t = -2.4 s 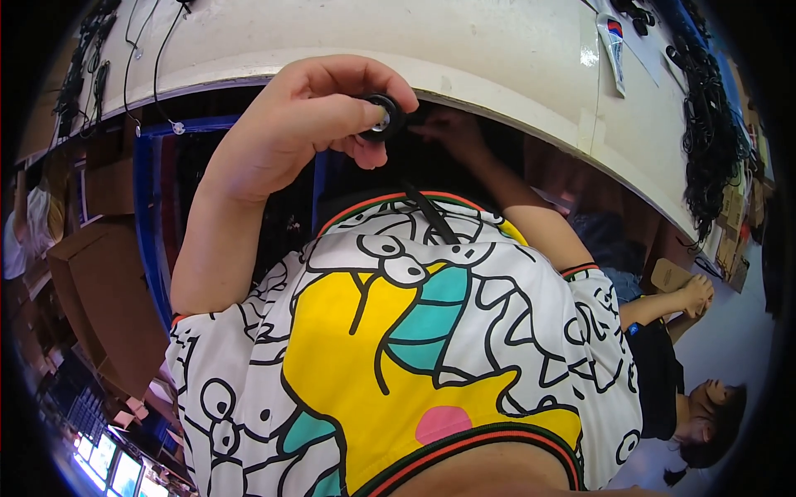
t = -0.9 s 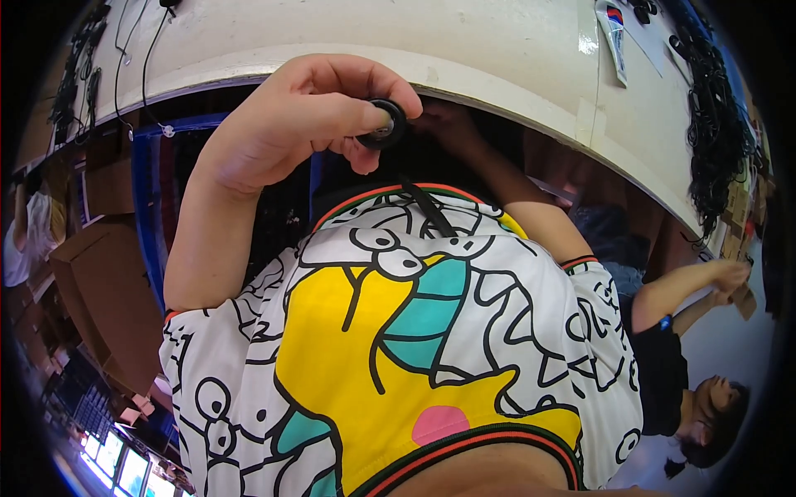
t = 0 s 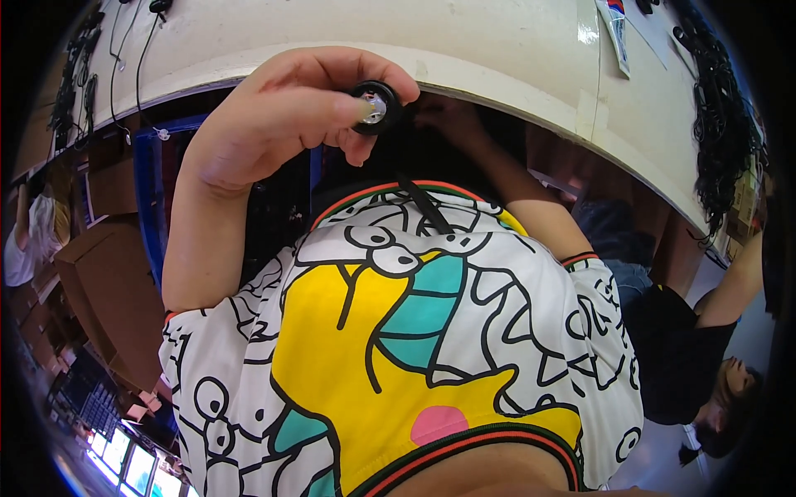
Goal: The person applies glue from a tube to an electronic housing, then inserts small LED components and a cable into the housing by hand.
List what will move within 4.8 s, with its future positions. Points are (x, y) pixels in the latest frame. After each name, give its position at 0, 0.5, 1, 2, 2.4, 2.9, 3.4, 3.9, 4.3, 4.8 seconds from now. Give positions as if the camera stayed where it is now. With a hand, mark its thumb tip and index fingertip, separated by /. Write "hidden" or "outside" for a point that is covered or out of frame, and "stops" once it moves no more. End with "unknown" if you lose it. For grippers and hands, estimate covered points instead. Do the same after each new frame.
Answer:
black gooseneck LED lamp: (373, 107) (370, 123) (369, 107) (388, 111) (396, 91) (389, 89) (392, 118) (387, 71) (290, 36) (296, 51)
left hand: (361, 113)/(404, 95) (372, 129)/(402, 113) (362, 98)/(403, 96) (396, 112)/(415, 106) (373, 96)/(427, 88) (387, 130)/(416, 90) (385, 125)/(417, 120) (373, 102)/(395, 50) (293, 65)/(317, 7) (295, 82)/(329, 20)
right hand: (416, 121)/(416, 113) (416, 123)/(419, 114) (419, 118)/(420, 110) (418, 121)/(420, 112) (410, 135)/(411, 128) (413, 133)/(411, 126) (413, 124)/(415, 121) (481, 168)/(461, 139) outside unknown

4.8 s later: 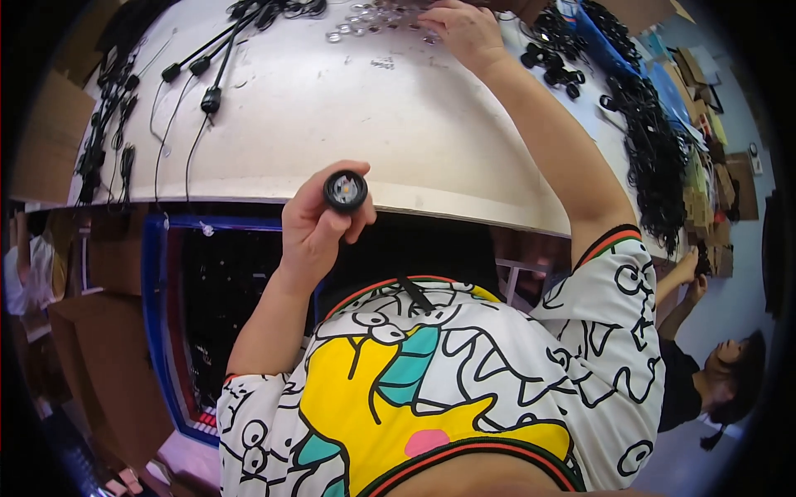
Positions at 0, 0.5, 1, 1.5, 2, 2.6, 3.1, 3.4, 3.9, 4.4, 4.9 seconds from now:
black gooseneck LED lamp: (345, 190) (389, 185) (404, 188) (422, 192) (398, 194) (393, 196) (411, 191) (417, 194) (421, 208) (420, 209) (425, 201)
small clear lens: (424, 21) (441, 132) (452, 145) (442, 191) (399, 192) (393, 193) (416, 186) hidden hidden hidden hidden
black ring cap: hidden hidden hidden hidden (564, 86) (457, 136) (438, 171) (431, 189) (437, 205) (435, 205) (442, 191)
left hand: (349, 214)/(361, 168) (398, 213)/(404, 169) (411, 220)/(415, 188) (425, 220)/(432, 196) (418, 220)/(410, 190) (404, 223)/(409, 193) (405, 212)/(415, 190) (414, 215)/(422, 195) (420, 227)/(423, 205) (420, 225)/(423, 205) (432, 226)/(429, 202)
right hand: (427, 23)/(429, 16) (448, 140)/(448, 120) (455, 157)/(451, 137) (454, 206)/(441, 171) (565, 94)/(572, 87) (456, 123)/(461, 132) (452, 186)/(434, 151) (443, 207)/(430, 171) (449, 214)/(430, 183) (444, 223)/(432, 183) (453, 220)/(455, 182)

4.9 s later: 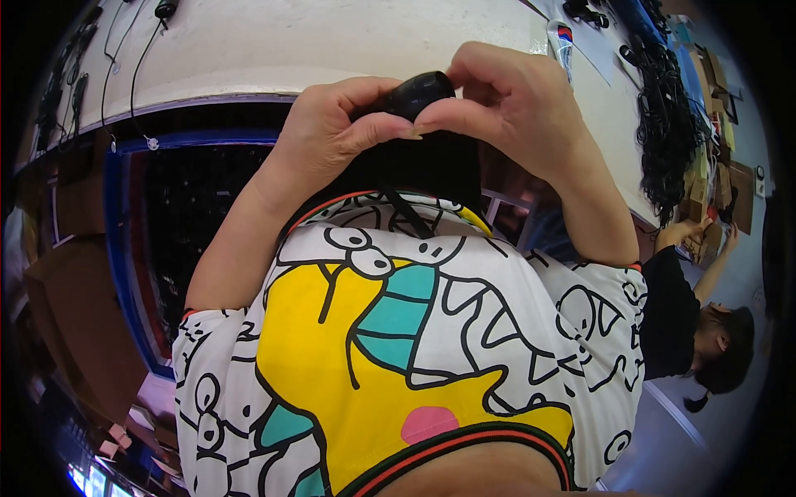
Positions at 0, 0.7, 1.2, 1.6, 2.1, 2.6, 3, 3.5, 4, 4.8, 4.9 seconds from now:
black gooseneck LED lamp: (410, 99) (359, 60) hidden (656, 184) hidden hidden hidden hidden hidden hidden hidden
black gooseneck LED lamp: (165, 9) (165, 9) (165, 9) (165, 9) (165, 9) (165, 9) (175, 6) (101, 47) (240, 23) (264, 48) (262, 47)
left hand: (417, 129)/(416, 103) (385, 97)/(430, 75) unknown
right hand: (444, 127)/(451, 81) (389, 46)/(430, 45) (378, 82)/(366, 36) (689, 127)/(647, 93) (742, 137)/(741, 137) (716, 122)/(716, 116) (446, 47)/(441, 38) outside (462, 117)/(477, 96) (414, 151)/(416, 144) (416, 153)/(417, 146)

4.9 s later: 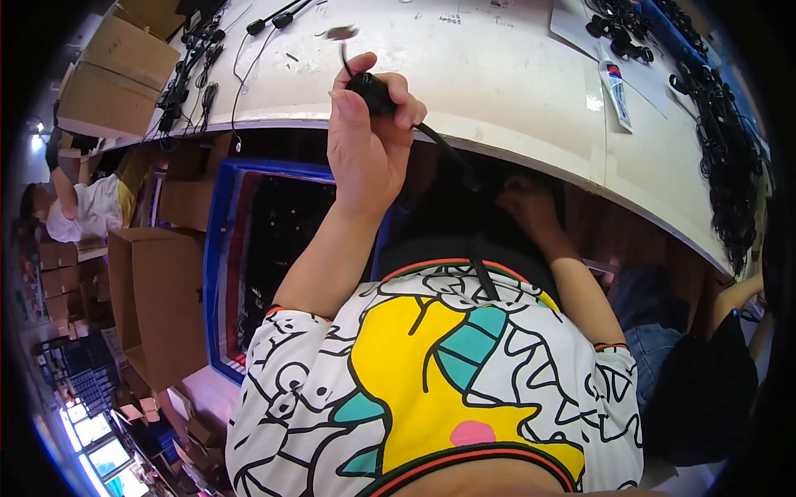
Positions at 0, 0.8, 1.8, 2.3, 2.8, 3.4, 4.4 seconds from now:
black gooseneck LED lamp: (369, 93) (467, 168) (513, 205) (517, 222) (519, 239) (529, 231) (506, 200)
left hand: (331, 97)/(374, 61) (492, 200)/(497, 178) (440, 158)/(447, 160) (463, 188)/(459, 189) (455, 184)/(448, 183) (465, 195)/(456, 195) (480, 163)/(484, 164)
right hand: (503, 203)/(505, 196) (478, 167)/(475, 167) (505, 185)/(507, 174) (503, 184)/(494, 181) (486, 198)/(483, 209) (488, 194)/(488, 204) (514, 169)/(507, 154)

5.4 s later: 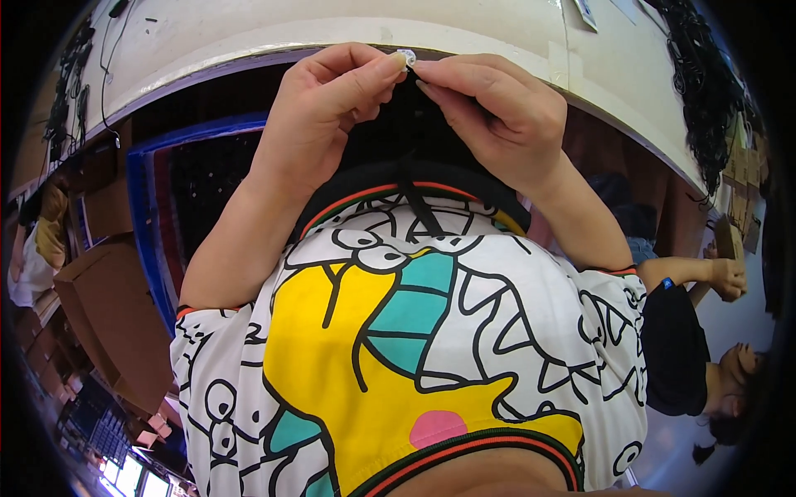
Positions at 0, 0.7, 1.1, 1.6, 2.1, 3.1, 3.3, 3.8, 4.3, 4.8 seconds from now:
black gooseneck LED lamp: (423, 106) (433, 104) (321, 22) (206, 30) (306, 36) (315, 68) (315, 61) (309, 52) (282, 74) (301, 83)
white glue tube: (585, 12) (585, 12) (585, 12) outside (400, 60) (392, 106) (396, 93) (513, 18) (514, 68) (471, 84)
left hand: (392, 63)/(398, 73) (424, 136)/(399, 69) (327, 27)/outside (284, 16)/outside (373, 44)/(367, 20) (375, 80)/(363, 68) (378, 73)/(366, 55) (336, 77)/(332, 26) (340, 69)/(320, 72) (342, 85)/(348, 63)
right hand: (438, 90)/(429, 73) (455, 8)/(434, 8) (420, 81)/(416, 65) outside (397, 30)/(406, 30) (365, 68)/(400, 74) (376, 51)/(403, 60) outside/(474, 15) outside/(476, 63) (392, 27)/(434, 91)

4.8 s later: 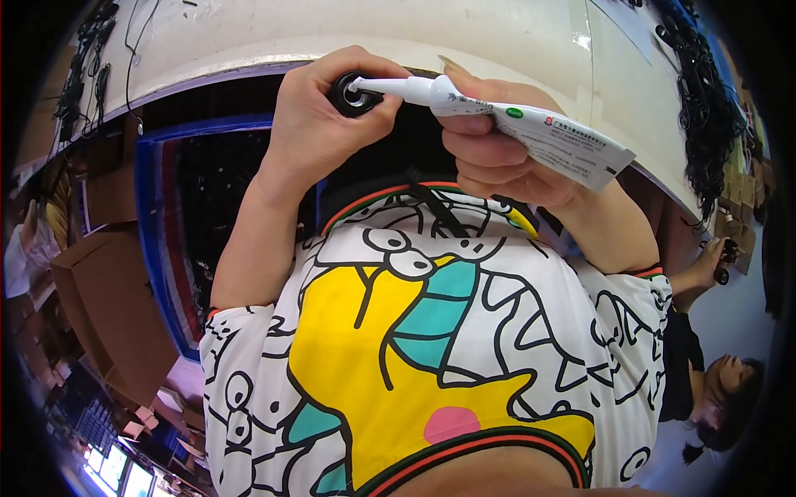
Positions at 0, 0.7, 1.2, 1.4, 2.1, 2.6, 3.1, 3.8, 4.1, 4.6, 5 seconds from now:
black gooseneck LED lamp: (356, 93) (360, 94) (351, 56) (371, 55) (336, 19) (324, 47) (320, 60) (343, 113) (336, 112) (351, 101) (353, 103)
white glue tube: (522, 124) (500, 149) (526, 104) (560, 52) (598, 29) stops
left hand: (394, 100)/(402, 81) (393, 108)/(403, 81) (402, 79)/(398, 53) (391, 79)/(399, 52) (366, 51)/outside (344, 56)/outside (371, 77)/(347, 4) (325, 111)/(360, 100) (317, 113)/(356, 103) (341, 87)/(375, 87) (347, 96)/(377, 93)
right hand: (459, 60)/(490, 125) (424, 106)/(448, 139) (468, 55)/(463, 88) (552, 4)/(541, 33) (402, 156)/(391, 115) (359, 144)/(357, 131) (370, 146)/(360, 138) (388, 133)/(375, 129) (389, 134)/(379, 128) stops

